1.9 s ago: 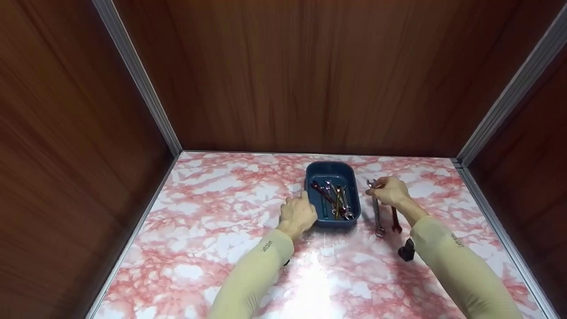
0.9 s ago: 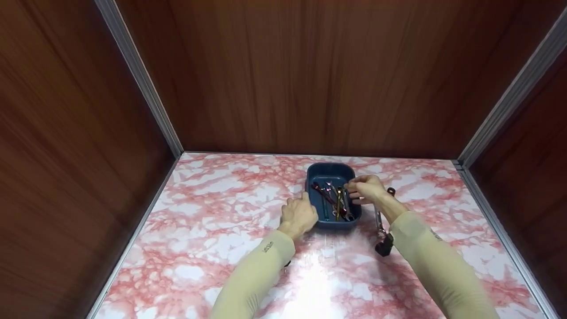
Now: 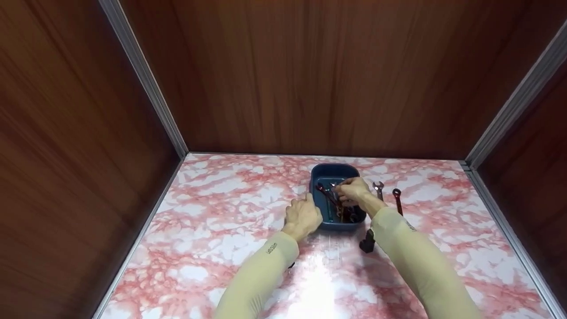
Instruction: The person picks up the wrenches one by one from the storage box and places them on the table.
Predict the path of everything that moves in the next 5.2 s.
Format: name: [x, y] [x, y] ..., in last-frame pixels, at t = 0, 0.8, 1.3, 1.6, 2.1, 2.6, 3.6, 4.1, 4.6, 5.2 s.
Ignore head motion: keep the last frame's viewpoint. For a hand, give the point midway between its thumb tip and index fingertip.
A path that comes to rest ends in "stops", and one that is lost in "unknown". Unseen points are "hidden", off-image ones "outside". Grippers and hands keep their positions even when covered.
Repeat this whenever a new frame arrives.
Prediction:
copper-red combination wrench: [334, 200] [334, 200] [334, 200] [332, 199] [333, 198] [335, 197] [334, 191] [336, 186] [342, 181] [350, 179]
right hand: [339, 186] [339, 192] [339, 193] [339, 193] [339, 193] [340, 195] [336, 189] [339, 182] [344, 178] [348, 175]

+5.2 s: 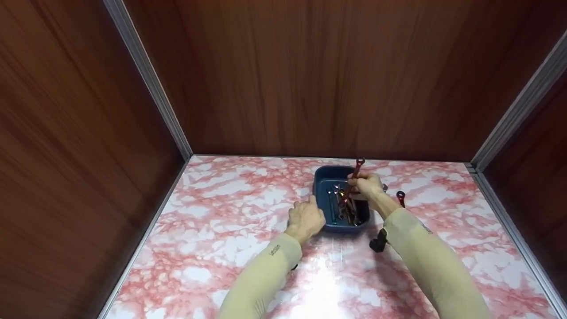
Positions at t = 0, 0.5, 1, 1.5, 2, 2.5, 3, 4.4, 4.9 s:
copper-red combination wrench: [353, 182] [356, 183] [361, 184] [367, 186] [376, 188] [385, 194] [395, 199] [419, 217] [421, 219]
right hand: [352, 177] [357, 176] [362, 177] [369, 178] [377, 179] [385, 185] [393, 188] [421, 207] [424, 210]

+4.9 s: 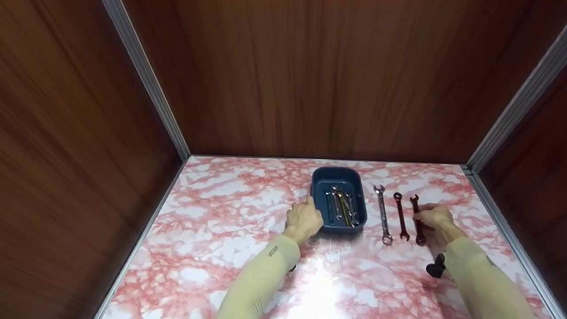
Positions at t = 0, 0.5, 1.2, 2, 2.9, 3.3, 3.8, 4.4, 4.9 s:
right hand: [420, 211] [421, 212] [422, 214] [417, 207] [393, 195] [384, 190] [370, 188] [356, 188] [351, 193]

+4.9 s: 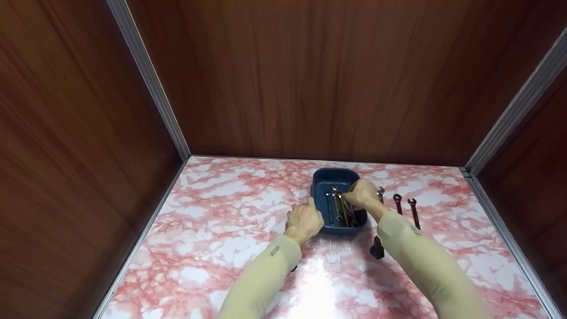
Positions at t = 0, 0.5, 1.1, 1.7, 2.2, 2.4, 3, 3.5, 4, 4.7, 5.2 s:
gold combination wrench: [345, 210] [345, 210] [343, 209] [343, 209] [342, 208] [343, 207] [346, 204] [349, 204] [352, 203] [363, 199] [379, 201]
right hand: [351, 194] [351, 198] [346, 201] [346, 202] [346, 203] [346, 202] [346, 196] [351, 195] [354, 191] [365, 190] [379, 191]

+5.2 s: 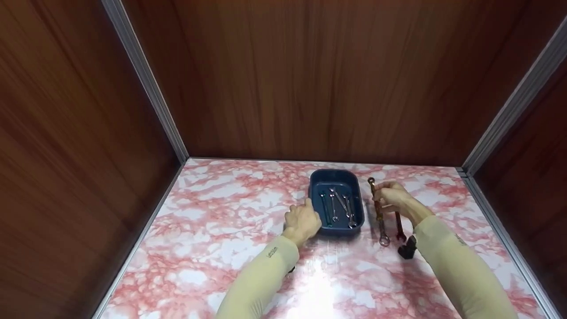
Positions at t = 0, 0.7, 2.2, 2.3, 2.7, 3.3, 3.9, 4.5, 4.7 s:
gold combination wrench: [376, 202] [396, 212] hidden [426, 224] stops
right hand: [376, 192] [397, 200] unknown

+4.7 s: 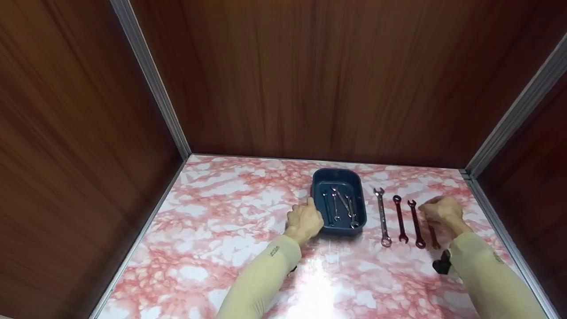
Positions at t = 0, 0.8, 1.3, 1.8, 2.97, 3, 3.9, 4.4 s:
left hand: [317, 204] [317, 204] [318, 203] [317, 204] [319, 198] [320, 197] [341, 200] [340, 198]
right hand: [427, 206] [399, 191] [383, 189] [370, 192] [370, 202] stops

